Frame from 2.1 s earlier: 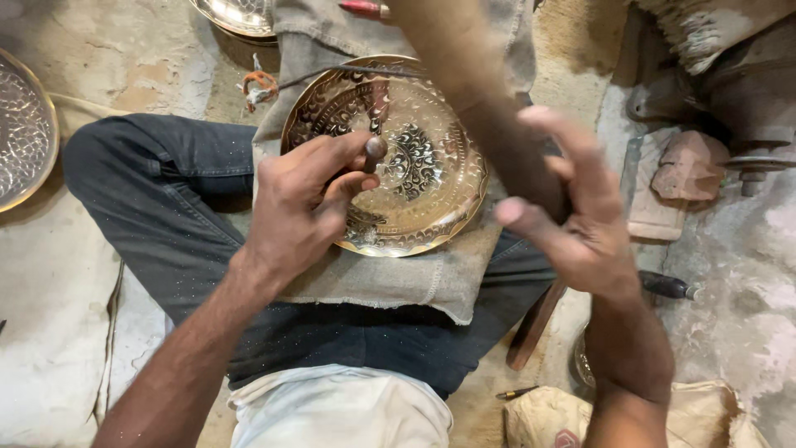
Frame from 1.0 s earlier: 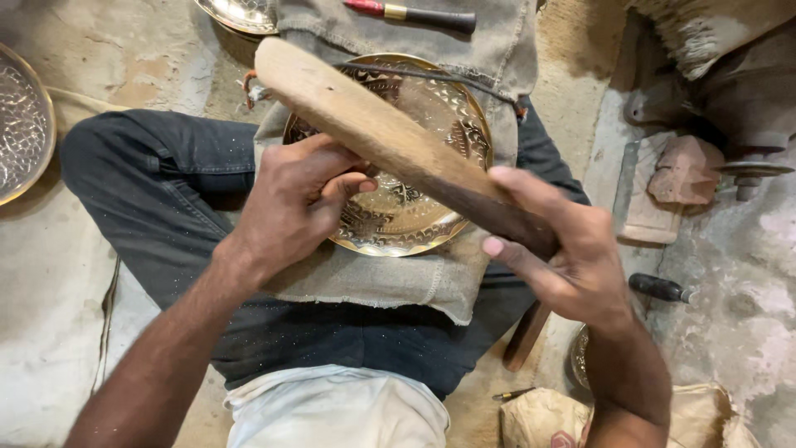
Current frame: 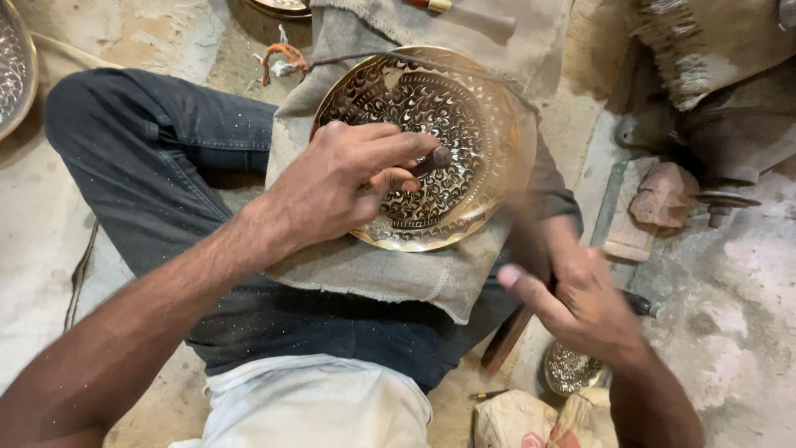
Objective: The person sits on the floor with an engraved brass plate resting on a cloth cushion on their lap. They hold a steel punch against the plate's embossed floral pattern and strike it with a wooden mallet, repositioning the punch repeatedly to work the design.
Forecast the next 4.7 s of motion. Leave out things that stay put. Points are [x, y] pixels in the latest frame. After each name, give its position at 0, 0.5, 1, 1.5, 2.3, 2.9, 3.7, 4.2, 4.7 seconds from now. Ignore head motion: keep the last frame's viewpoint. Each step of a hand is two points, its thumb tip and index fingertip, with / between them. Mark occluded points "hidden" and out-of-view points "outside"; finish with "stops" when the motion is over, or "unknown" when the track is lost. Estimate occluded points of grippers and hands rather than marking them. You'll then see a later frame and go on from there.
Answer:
wooden mallet: [520, 162] [537, 139] [484, 164] [554, 115] [487, 118] [482, 128] [576, 101] [565, 106] [523, 120]
steel punch: [433, 161] [433, 163] [432, 166] [436, 152] [441, 148] [440, 153] [451, 150] stops
left hand: [394, 173]/[431, 149] [403, 175]/[435, 152] [388, 168]/[433, 157] [403, 155]/[445, 133] [405, 156]/[445, 129] [412, 158]/[455, 130] [406, 155]/[458, 132] [418, 158]/[461, 131] [412, 159]/[463, 131]
right hand: [513, 271]/[528, 236] [512, 270]/[524, 252] [506, 282]/[521, 256] [527, 242]/[578, 203] [525, 222]/[575, 154] [513, 226]/[565, 165] [526, 228]/[563, 193] [524, 226]/[572, 187] [526, 236]/[563, 202]

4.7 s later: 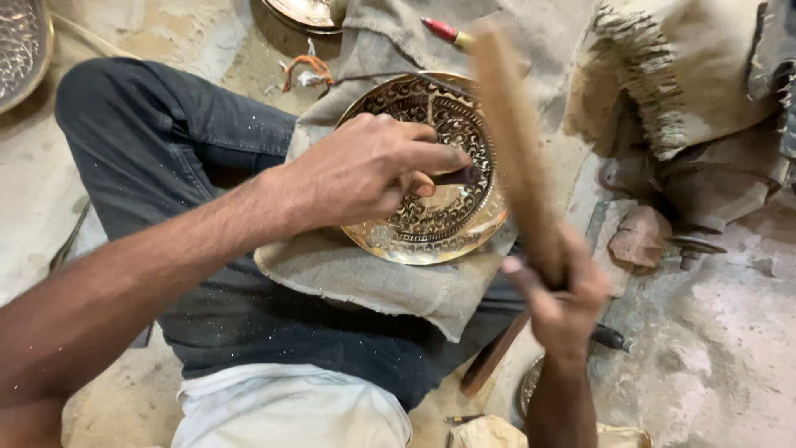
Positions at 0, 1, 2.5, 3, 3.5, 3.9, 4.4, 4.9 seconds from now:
wooden mallet: [520, 156] [526, 168] [463, 162] [474, 159] [488, 175] [578, 163] [570, 160] [557, 170]
steel punch: [458, 177] [460, 173] [431, 187] [437, 184] [440, 182] [443, 182] stops
left hand: [418, 181]/[468, 160] [432, 180]/[467, 163] [406, 193]/[441, 170] [410, 195]/[445, 171] stops
right hand: [515, 262]/[550, 234] [517, 275]/[565, 231] [522, 259]/[562, 203] [534, 258]/[576, 208] [523, 259]/[560, 208] [537, 257]/[576, 212] [535, 266]/[578, 222] [527, 271]/[569, 231]

